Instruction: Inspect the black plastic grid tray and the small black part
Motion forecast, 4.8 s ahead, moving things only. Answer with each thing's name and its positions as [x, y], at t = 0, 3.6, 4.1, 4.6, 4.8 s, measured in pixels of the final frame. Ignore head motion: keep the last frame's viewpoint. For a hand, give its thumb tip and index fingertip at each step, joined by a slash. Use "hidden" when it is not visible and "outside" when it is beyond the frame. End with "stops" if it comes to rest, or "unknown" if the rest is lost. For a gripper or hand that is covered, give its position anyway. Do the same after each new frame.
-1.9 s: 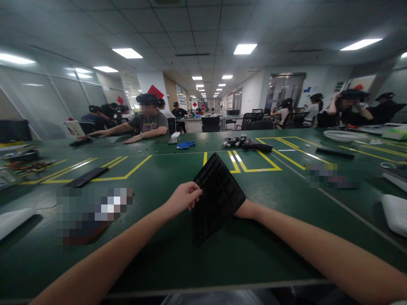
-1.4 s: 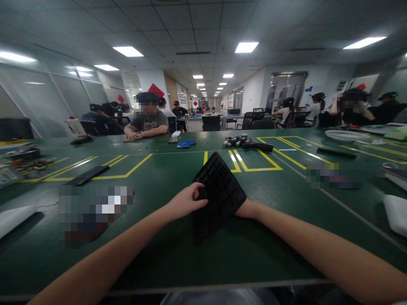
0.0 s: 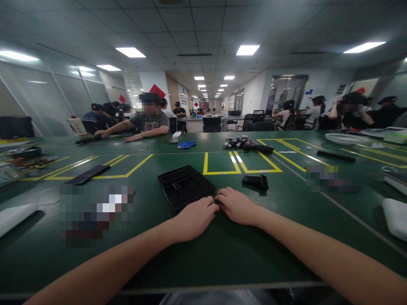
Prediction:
black plastic grid tray: [186, 188] [220, 202] [220, 203] [214, 194] [191, 184]
left hand: [214, 217]/[218, 217] [208, 194]/[200, 203] [203, 193]/[201, 191] [203, 197]/[199, 189] [184, 186]/[180, 181]

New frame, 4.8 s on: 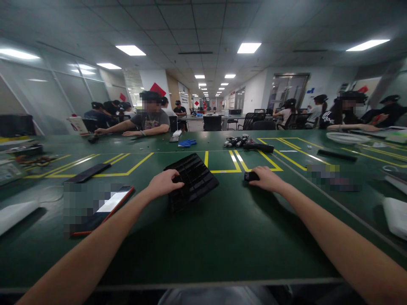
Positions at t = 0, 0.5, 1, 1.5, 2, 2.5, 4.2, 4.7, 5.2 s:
black plastic grid tray: [190, 182] [182, 183] [182, 183] [182, 183] [182, 183] [187, 186] [219, 197] stops
small black part: [252, 177] [263, 176] [263, 176] [263, 176] [263, 176] [253, 177] hidden hidden hidden
left hand: [183, 184]/[180, 179] [185, 177]/[192, 177] [215, 216]/[222, 217] [205, 206]/[206, 207] [177, 173]/[175, 172] [183, 186]/[181, 183] [207, 193]/[204, 192] [206, 192]/[203, 192] [204, 190]/[201, 196]
right hand: [248, 182]/[249, 177] [242, 179]/[241, 169] [246, 175]/[244, 171] [255, 171]/[256, 175] [255, 172]/[256, 174] [250, 183]/[248, 176] unknown

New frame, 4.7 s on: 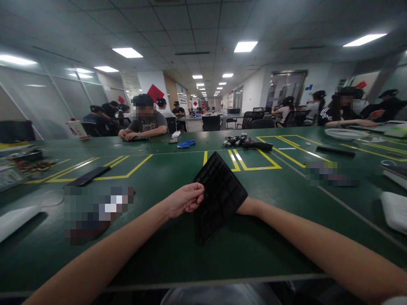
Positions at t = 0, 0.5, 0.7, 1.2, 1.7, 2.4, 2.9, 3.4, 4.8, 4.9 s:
black plastic grid tray: [218, 197] [218, 196] [218, 196] [218, 197] [219, 196] [210, 181] [176, 167] stops
left hand: [205, 192]/[202, 192] [204, 190]/[200, 196] [204, 192]/[201, 197] [202, 197]/[203, 196] [192, 187]/[194, 184] [200, 185]/[196, 182] [179, 167]/[172, 171] [203, 190]/[214, 187] [227, 185]/[229, 188] [224, 178]/[225, 177]

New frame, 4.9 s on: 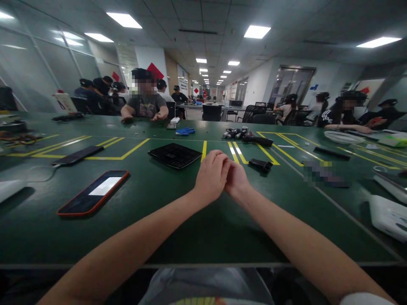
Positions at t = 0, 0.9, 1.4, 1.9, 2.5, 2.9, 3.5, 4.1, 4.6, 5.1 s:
black plastic grid tray: [175, 155] [176, 156] [187, 157] [211, 173] [208, 173] [208, 174] [209, 173] [209, 173] [209, 173] [168, 152]
small black part: [260, 165] [252, 163] [238, 162] hidden hidden hidden hidden hidden hidden [248, 156]
left hand: [226, 168]/[226, 168] [174, 151]/[172, 154] [183, 160]/[179, 159] [204, 176]/[202, 169] [192, 166]/[190, 170] [197, 169]/[195, 171] [200, 166]/[196, 173] [195, 169]/[194, 170] [203, 177]/[200, 171] [170, 156]/[162, 157]
right hand: [229, 154]/[221, 160] [252, 166]/[254, 161] [237, 166]/[240, 160] [210, 179]/[206, 170] [207, 181]/[203, 171] [207, 179]/[200, 172] [208, 180]/[200, 174] [208, 180]/[201, 174] [207, 180]/[202, 176] [247, 160]/[251, 154]

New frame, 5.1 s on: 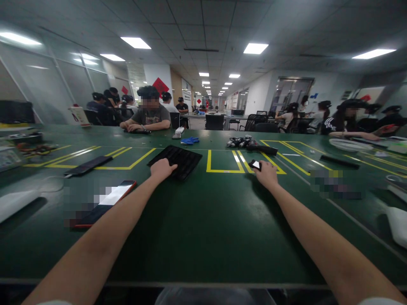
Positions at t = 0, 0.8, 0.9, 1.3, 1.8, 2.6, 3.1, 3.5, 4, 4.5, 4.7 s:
black plastic grid tray: [176, 162] [168, 164] [168, 164] [168, 164] [168, 164] [208, 166] [226, 183] stops
small black part: [256, 165] [264, 172] [264, 172] [264, 172] [258, 169] [233, 171] hidden hidden hidden hidden hidden
left hand: [178, 166]/[169, 166] [202, 177]/[208, 174] [210, 183]/[216, 180] [208, 179]/[205, 177] [175, 155]/[177, 158] [201, 169]/[197, 168] [216, 186]/[214, 180] [199, 177]/[197, 174] [206, 176]/[207, 176] [210, 176]/[209, 180] [210, 176]/[208, 180]
right hand: [254, 169]/[257, 163] [220, 185]/[218, 179] [232, 174]/[231, 167] [259, 174]/[264, 169] [258, 173]/[262, 169] [226, 177]/[226, 168] [222, 187]/[215, 177] [220, 189]/[214, 177] [221, 189]/[214, 178] [221, 189]/[215, 184] [222, 189]/[215, 183]

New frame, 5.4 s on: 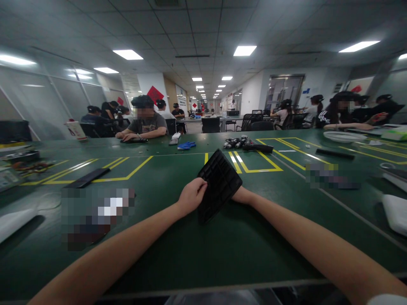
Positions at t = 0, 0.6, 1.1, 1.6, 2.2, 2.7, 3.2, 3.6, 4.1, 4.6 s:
black plastic grid tray: [218, 185] [218, 184] [218, 184] [203, 173] [168, 173] [168, 173] [168, 173] [168, 173] [166, 173] [179, 176]
small black part: hidden hidden hidden [230, 176] [264, 174] [264, 174] [251, 173] [250, 173] [250, 172] [245, 174]
left hand: [205, 185]/[206, 188] [207, 184]/[206, 184] [207, 183]/[204, 181] [196, 176]/[190, 174] [186, 173]/[191, 167] [213, 196]/[219, 192] [203, 188]/[200, 189] [171, 168]/[171, 168] [177, 172]/[168, 178] [180, 177]/[174, 178]
right hand: [217, 192]/[211, 186] [217, 191]/[211, 187] [217, 191]/[211, 183] [227, 181]/[223, 172] [238, 174]/[239, 166] [236, 175]/[234, 167] [251, 174]/[250, 169] [251, 174]/[251, 170] [251, 174]/[250, 169] [244, 177]/[247, 166]

